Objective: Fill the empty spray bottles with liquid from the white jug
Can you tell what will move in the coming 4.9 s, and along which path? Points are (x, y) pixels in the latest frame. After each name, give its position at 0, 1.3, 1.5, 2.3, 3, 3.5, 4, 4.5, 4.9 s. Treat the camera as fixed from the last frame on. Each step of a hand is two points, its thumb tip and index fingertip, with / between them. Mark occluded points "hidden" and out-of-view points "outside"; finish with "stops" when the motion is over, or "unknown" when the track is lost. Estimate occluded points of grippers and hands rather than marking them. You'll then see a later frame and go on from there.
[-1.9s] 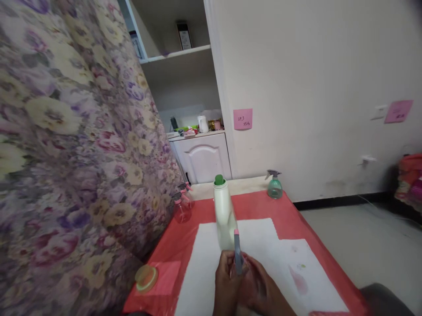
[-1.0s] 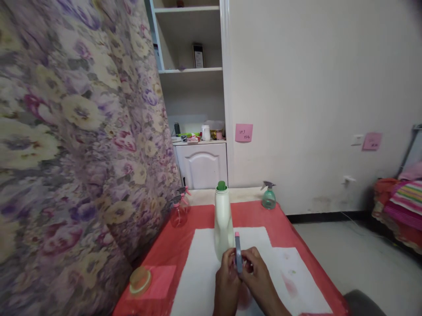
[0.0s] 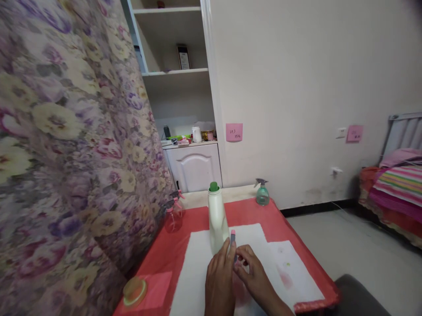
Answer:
left hand: (227, 266)/(235, 244) (227, 268)/(236, 245) (226, 268)/(235, 245) (227, 269)/(235, 246) (229, 270)/(234, 247) (229, 270)/(232, 247) (228, 271)/(233, 247) (226, 273)/(231, 247) (231, 268)/(223, 248)
right hand: (235, 265)/(231, 257) (232, 265)/(230, 252) (232, 262)/(232, 260) (233, 262)/(232, 259) (232, 267)/(230, 252) (233, 265)/(232, 256) (233, 264)/(234, 255) (233, 271)/(234, 255) (234, 281)/(237, 258)

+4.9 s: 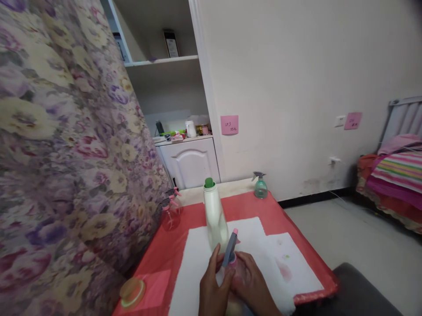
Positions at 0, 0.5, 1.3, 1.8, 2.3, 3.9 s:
pink spray bottle: (235, 272) (236, 271) (235, 275) (230, 276) (230, 278) (161, 234)
left hand: (228, 266)/(219, 246) (235, 262)/(231, 256) (240, 284)/(227, 260) (232, 286)/(223, 260) (237, 291)/(218, 264) (168, 238)/(153, 237)
right hand: (232, 279)/(234, 255) (230, 282)/(231, 261) (242, 278)/(241, 261) (240, 295)/(241, 266) (242, 292)/(240, 270) unknown

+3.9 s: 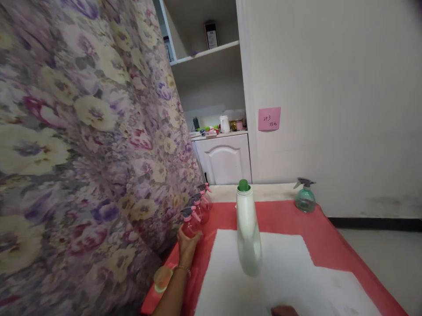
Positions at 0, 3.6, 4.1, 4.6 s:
green spray bottle: (305, 200) (285, 304) (279, 312) (281, 312)
grey and green spray head: (305, 183) (286, 272) (270, 279) (279, 284)
left hand: (198, 231)/(185, 226) (233, 258)/(232, 248) (232, 277)/(233, 268) (271, 298)/(265, 273)

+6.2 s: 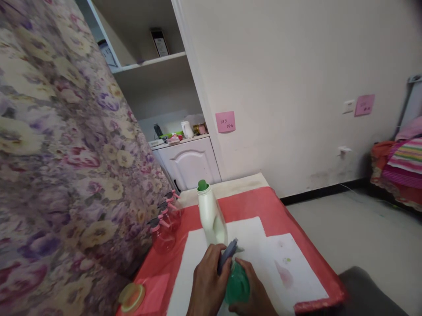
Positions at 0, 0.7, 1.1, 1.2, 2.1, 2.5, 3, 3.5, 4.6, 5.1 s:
green spray bottle: (235, 286) (236, 284) (236, 284) (236, 284) (236, 283) (236, 284) (236, 304) (237, 306) (241, 302) (242, 296)
grey and green spray head: (228, 255) (226, 254) (227, 250) (226, 256) (227, 260) (224, 263) (225, 268) (224, 268) (215, 268) (213, 270)
left hand: (228, 259)/(230, 254) (221, 256)/(221, 241) (219, 268)/(234, 255) (220, 264)/(232, 258) (230, 250)/(235, 244) (224, 247)/(229, 249) (232, 280)/(237, 263) (234, 282)/(234, 264) (222, 273)/(220, 258) (223, 271)/(217, 255)

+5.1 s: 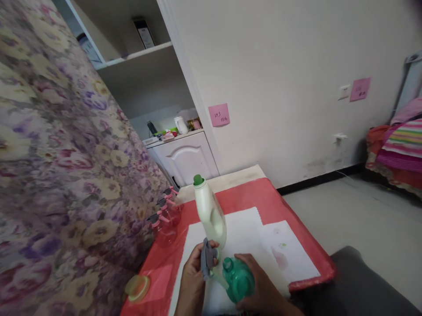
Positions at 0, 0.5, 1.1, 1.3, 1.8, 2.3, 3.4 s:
green spray bottle: (239, 281) (239, 276) (240, 275) (241, 274) (242, 275) (245, 278) (248, 277)
grey and green spray head: (208, 260) (197, 258) (182, 263) (170, 264) (151, 261) (163, 264) (165, 261)
left hand: (218, 260)/(212, 246) (206, 256)/(199, 241) (193, 257)/(183, 240) (183, 258)/(172, 241) (158, 255)/(147, 245) (167, 260)/(162, 255) (169, 265)/(163, 254)
right hand: (240, 313)/(235, 258) (241, 303)/(237, 255) (242, 301)/(237, 254) (243, 301)/(238, 254) (245, 300)/(240, 254) (247, 301)/(243, 257) (248, 298)/(250, 255)

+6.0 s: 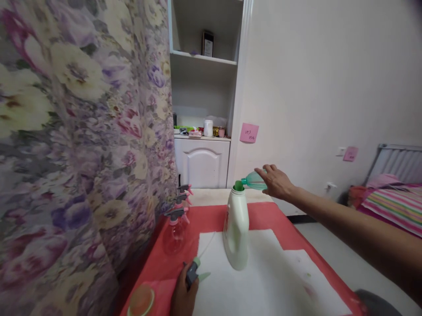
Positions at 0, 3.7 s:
green spray bottle: (257, 181) (252, 171)
right hand: (266, 189)/(256, 171) (251, 188)/(236, 179)

